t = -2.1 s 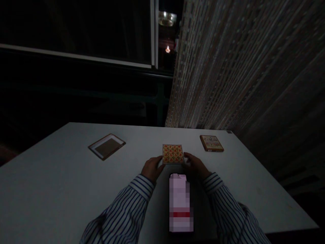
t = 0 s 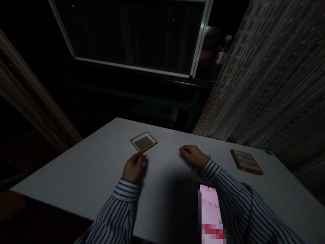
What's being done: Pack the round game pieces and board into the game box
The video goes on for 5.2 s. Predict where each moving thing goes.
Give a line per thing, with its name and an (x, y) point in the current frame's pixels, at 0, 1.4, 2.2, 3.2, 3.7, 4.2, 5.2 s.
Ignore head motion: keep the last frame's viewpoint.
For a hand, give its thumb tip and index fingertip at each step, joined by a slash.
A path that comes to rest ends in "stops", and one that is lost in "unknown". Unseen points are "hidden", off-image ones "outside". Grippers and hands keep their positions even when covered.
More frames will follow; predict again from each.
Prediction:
printed cardboard game box lid: (144, 142) (143, 143) (143, 142) (146, 138) (150, 138) (158, 138) (183, 141)
left hand: (144, 155)/(144, 153) (139, 151)/(138, 147) (139, 150)/(136, 145) (139, 148)/(136, 142) (142, 147)/(140, 142) (150, 146)/(148, 140) (174, 148)/(170, 142)
right hand: (182, 151)/(178, 152) (155, 148)/(153, 142) (153, 146)/(151, 145) (159, 139)/(157, 137) (163, 140)/(161, 137) (172, 140)/(170, 137) (197, 148)/(195, 143)

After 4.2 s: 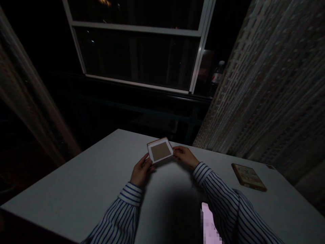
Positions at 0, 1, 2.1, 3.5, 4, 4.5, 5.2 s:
printed cardboard game box lid: (160, 150) (184, 154) (201, 162) (205, 168) (207, 170) stops
left hand: (152, 160)/(149, 153) (176, 162)/(172, 155) (193, 167)/(187, 160) (193, 169)/(190, 161) (193, 173)/(189, 161) (194, 173)/(189, 162) (195, 172)/(190, 166)
right hand: (174, 153)/(171, 149) (199, 161)/(196, 157) (216, 175)/(214, 168) (222, 180)/(218, 172) (221, 180)/(219, 172) (222, 179)/(219, 173) (222, 178)/(218, 169)

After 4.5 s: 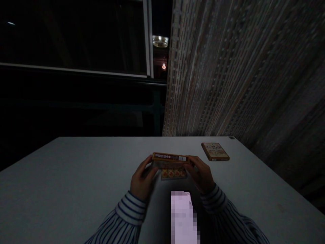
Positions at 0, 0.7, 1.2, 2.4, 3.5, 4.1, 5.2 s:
printed cardboard game box lid: (170, 161) (170, 162) (166, 159) (167, 159) (167, 157) (167, 160) (163, 158)
left hand: (157, 167)/(152, 156) (157, 166)/(154, 159) (153, 163)/(153, 161) (154, 165)/(157, 161) (156, 167)/(155, 162) (155, 167)/(154, 163) (154, 166)/(151, 163)

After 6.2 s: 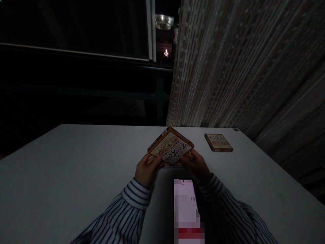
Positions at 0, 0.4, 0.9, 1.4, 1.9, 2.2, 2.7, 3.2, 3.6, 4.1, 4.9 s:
printed cardboard game box lid: (171, 146) (172, 145) (172, 148) (172, 149) (171, 149) (167, 147) (163, 143) (164, 144) (167, 146) (168, 148) (170, 149)
left hand: (162, 157)/(159, 152) (160, 156)/(150, 145) (156, 154)/(152, 146) (158, 156)/(154, 148) (159, 155)/(155, 150) (157, 154)/(153, 150) (154, 152)/(151, 150) (156, 154)/(152, 152) (160, 156)/(154, 153) (158, 155)/(150, 147) (154, 153)/(149, 147)
right hand: (181, 158)/(180, 149) (182, 156)/(182, 148) (182, 157)/(180, 150) (183, 156)/(181, 148) (184, 155)/(183, 145) (185, 155)/(184, 145) (184, 155)/(183, 146) (182, 157)/(182, 147) (183, 155)/(182, 148) (186, 152)/(183, 145) (187, 152)/(185, 144)

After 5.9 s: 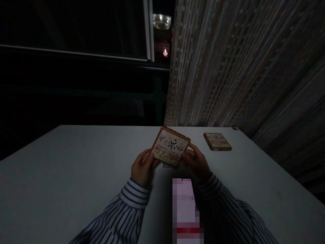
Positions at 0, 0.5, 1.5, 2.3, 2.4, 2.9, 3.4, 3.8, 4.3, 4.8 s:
printed cardboard game box lid: (171, 146) (171, 148) (166, 147) (168, 142) (168, 142) (174, 136) (179, 126) (177, 126) (174, 131) (174, 133)
left hand: (155, 153)/(151, 151) (160, 156)/(155, 151) (159, 154)/(153, 151) (161, 156)/(153, 144) (161, 156)/(153, 144) (166, 147)/(160, 136) (165, 123)/(164, 119) (165, 122)/(165, 121) (164, 125)/(165, 125) (165, 127)/(166, 127)
right hand: (182, 155)/(183, 143) (184, 153)/(185, 142) (177, 164)/(180, 142) (181, 157)/(181, 141) (182, 157)/(182, 141) (186, 152)/(187, 136) (190, 132)/(188, 123) (188, 129)/(186, 125) (185, 128)/(183, 130) (185, 130)/(184, 130)

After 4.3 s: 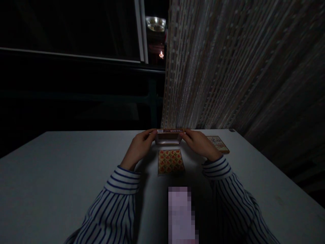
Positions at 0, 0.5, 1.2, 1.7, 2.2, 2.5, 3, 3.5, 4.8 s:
printed cardboard game box lid: (169, 137) (169, 138) (170, 140) (171, 141) stops
left hand: (158, 132)/(160, 130) (159, 133)/(161, 132) (159, 134)/(159, 135) (160, 136)/(161, 137) (160, 137)/(161, 137) (160, 137)/(161, 137) (160, 137)/(161, 136) (161, 138)/(162, 136) (161, 139)/(162, 141)
right hand: (181, 134)/(179, 135) (181, 136)/(180, 135) (181, 136)/(180, 133) (182, 137)/(182, 133) (182, 138)/(181, 133) (182, 139)/(181, 134) (182, 140)/(181, 135) (183, 140)/(182, 136) (183, 142)/(182, 139)

